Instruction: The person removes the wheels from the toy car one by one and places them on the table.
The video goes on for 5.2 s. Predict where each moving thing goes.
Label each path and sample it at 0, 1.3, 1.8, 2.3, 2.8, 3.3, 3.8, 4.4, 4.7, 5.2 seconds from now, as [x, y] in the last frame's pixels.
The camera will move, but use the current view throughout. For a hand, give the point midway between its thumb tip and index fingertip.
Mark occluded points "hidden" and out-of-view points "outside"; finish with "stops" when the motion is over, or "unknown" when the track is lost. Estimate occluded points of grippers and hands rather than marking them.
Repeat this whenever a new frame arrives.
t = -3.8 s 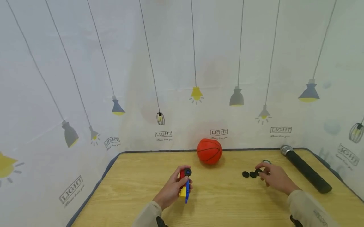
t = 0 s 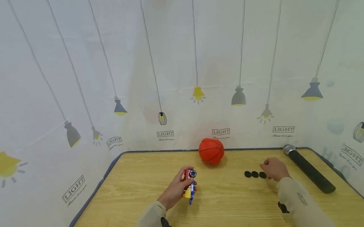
red, yellow and blue toy car: [189, 187] [194, 185] [195, 184] [197, 182] [200, 182] [201, 183] [200, 185] [201, 187] [200, 188] [195, 190]
black toy wheel: [193, 173] [197, 171] [198, 170] [201, 169] [204, 168] [205, 168] [205, 169] [206, 173] [208, 173] [218, 167]
left hand: [192, 169] [197, 167] [198, 166] [201, 165] [203, 164] [206, 166] [206, 168] [208, 171] [208, 173] [201, 175]
right hand: [259, 165] [220, 159] [210, 162] [204, 165] [203, 166] [200, 166] [199, 168] [200, 172] [201, 173] [210, 166]

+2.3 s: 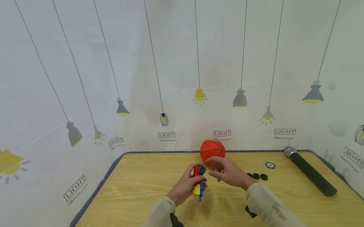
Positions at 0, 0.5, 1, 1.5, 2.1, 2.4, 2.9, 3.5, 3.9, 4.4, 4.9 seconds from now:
red, yellow and blue toy car: [198, 183] [201, 183] [202, 184] [202, 186] [202, 188] [201, 189] [196, 191] [194, 188] [195, 186] [194, 186] [191, 185]
black toy wheel: [202, 170] [205, 169] [208, 169] [207, 170] [208, 173] [210, 174] [220, 168] [233, 167] [245, 169] [258, 170] [266, 170]
left hand: [202, 166] [205, 165] [208, 167] [208, 169] [210, 172] [209, 174] [202, 176] [197, 172] [196, 173] [195, 172] [193, 172]
right hand: [206, 166] [204, 167] [202, 167] [200, 169] [202, 173] [202, 174] [211, 167] [227, 164] [238, 165] [251, 165] [261, 166]

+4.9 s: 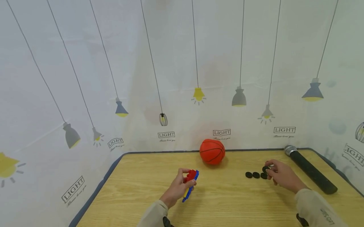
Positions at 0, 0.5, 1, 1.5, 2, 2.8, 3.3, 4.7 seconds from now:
red, yellow and blue toy car: [191, 185] [192, 188] [193, 191] [193, 191] [193, 191] [195, 192] [197, 191] [204, 188]
black toy wheel: [266, 169] [272, 173] [272, 174] stops
left hand: [192, 171] [198, 177] [200, 182] [200, 182] [201, 182] [202, 183] [203, 183] [209, 179]
right hand: [261, 165] [270, 170] stops

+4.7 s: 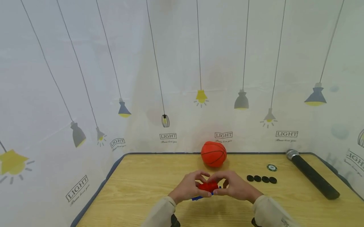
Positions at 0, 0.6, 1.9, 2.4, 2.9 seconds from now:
left hand: [210, 181] [205, 181] [203, 185] [201, 183] [201, 182]
right hand: [208, 182] [210, 181] [217, 181] stops

